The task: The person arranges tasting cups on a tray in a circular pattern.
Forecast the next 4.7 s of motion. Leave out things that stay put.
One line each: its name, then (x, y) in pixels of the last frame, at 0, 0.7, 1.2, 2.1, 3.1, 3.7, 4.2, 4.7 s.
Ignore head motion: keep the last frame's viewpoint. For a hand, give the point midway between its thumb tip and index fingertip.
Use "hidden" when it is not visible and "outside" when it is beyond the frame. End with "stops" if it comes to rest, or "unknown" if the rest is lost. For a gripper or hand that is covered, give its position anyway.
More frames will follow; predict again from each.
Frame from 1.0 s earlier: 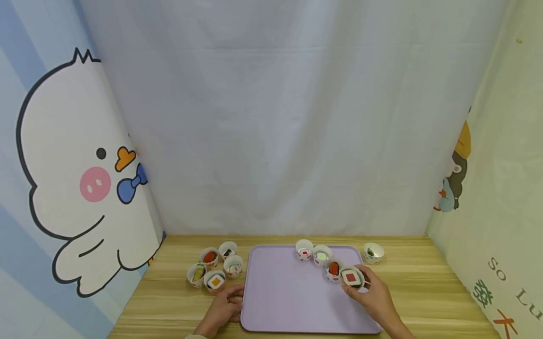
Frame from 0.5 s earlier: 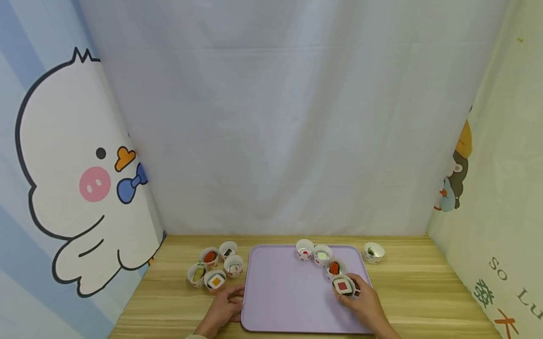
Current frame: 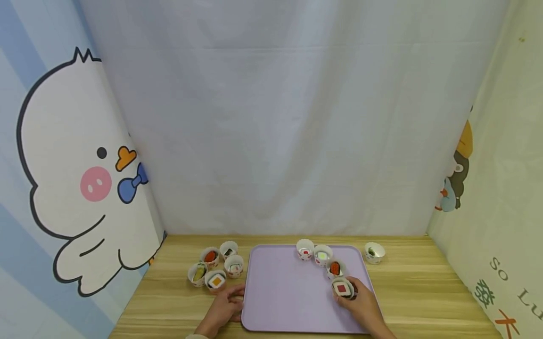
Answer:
right hand: (333, 282) (331, 281) (336, 276) (356, 245) (374, 238) (368, 242) stops

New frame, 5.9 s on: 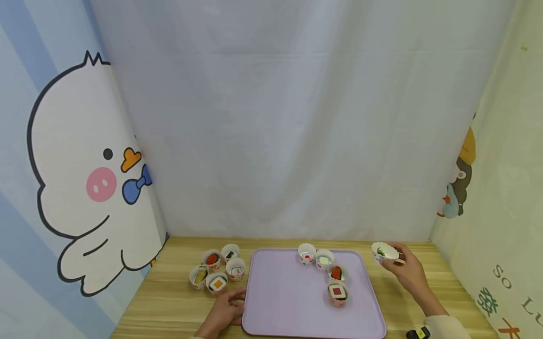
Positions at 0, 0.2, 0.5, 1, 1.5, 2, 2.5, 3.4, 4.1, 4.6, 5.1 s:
white cup with green food: (384, 252) (383, 254) (379, 259) (368, 274) (348, 291) (339, 303) (332, 312) (330, 313) (327, 309) stops
right hand: (373, 246) (372, 247) (369, 252) (357, 266) (339, 281) (329, 293) (322, 302) (325, 307) (326, 304) (338, 294) (356, 278)

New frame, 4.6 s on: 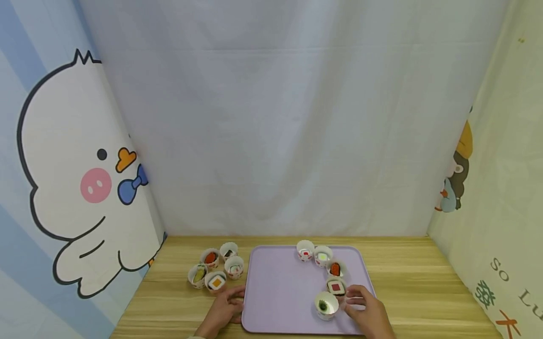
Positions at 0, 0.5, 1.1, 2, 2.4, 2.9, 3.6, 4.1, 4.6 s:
left hand: (243, 289) (243, 289) (243, 290) (243, 289) (243, 289) (236, 276) (197, 264) (192, 268) (196, 270)
right hand: (337, 290) (355, 274) (368, 278) (365, 284) stops

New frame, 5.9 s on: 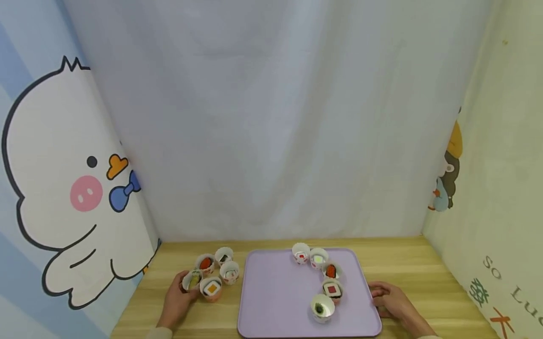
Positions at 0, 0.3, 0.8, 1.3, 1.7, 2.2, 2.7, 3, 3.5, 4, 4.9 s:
cup with yellow sushi: (193, 281) (191, 281) (183, 279) (192, 269) (219, 268) (246, 278) (273, 287) (284, 295) (293, 302) (297, 306) (298, 306)
left hand: (196, 273) (194, 272) (186, 270) (196, 260) (222, 260) (248, 269) (273, 279) (282, 287) (291, 294) (295, 298) (270, 277)

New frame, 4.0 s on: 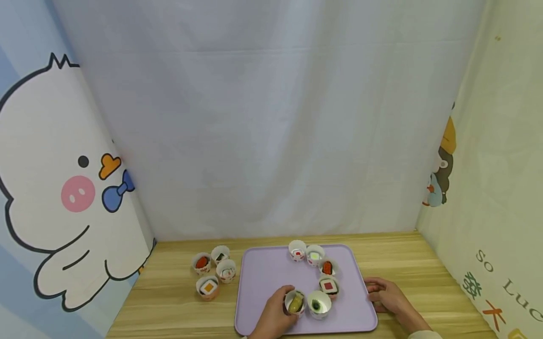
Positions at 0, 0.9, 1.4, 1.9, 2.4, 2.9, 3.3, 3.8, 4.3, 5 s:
cup with orange-centered square sushi: (207, 287) (207, 287) (207, 287) (207, 287) (207, 287) (207, 287) (207, 287) (206, 288) (207, 280) (228, 272)
left hand: (292, 296) (266, 275) (231, 266) (210, 263) (205, 270) (207, 276) (211, 275) (211, 277) (212, 270) (232, 264)

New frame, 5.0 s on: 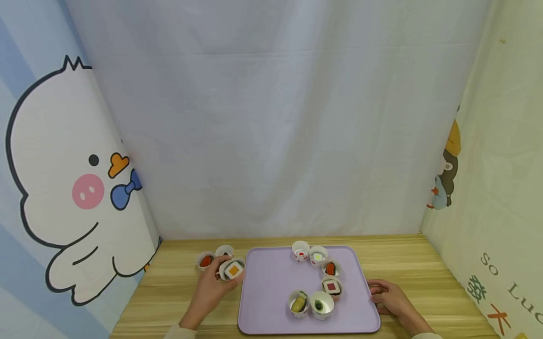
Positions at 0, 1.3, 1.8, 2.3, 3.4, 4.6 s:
cup with orange-centered square sushi: (232, 270) (272, 289) (278, 292) stops
left hand: (236, 263) (273, 283) (280, 285) (281, 287) (256, 274) (212, 257)

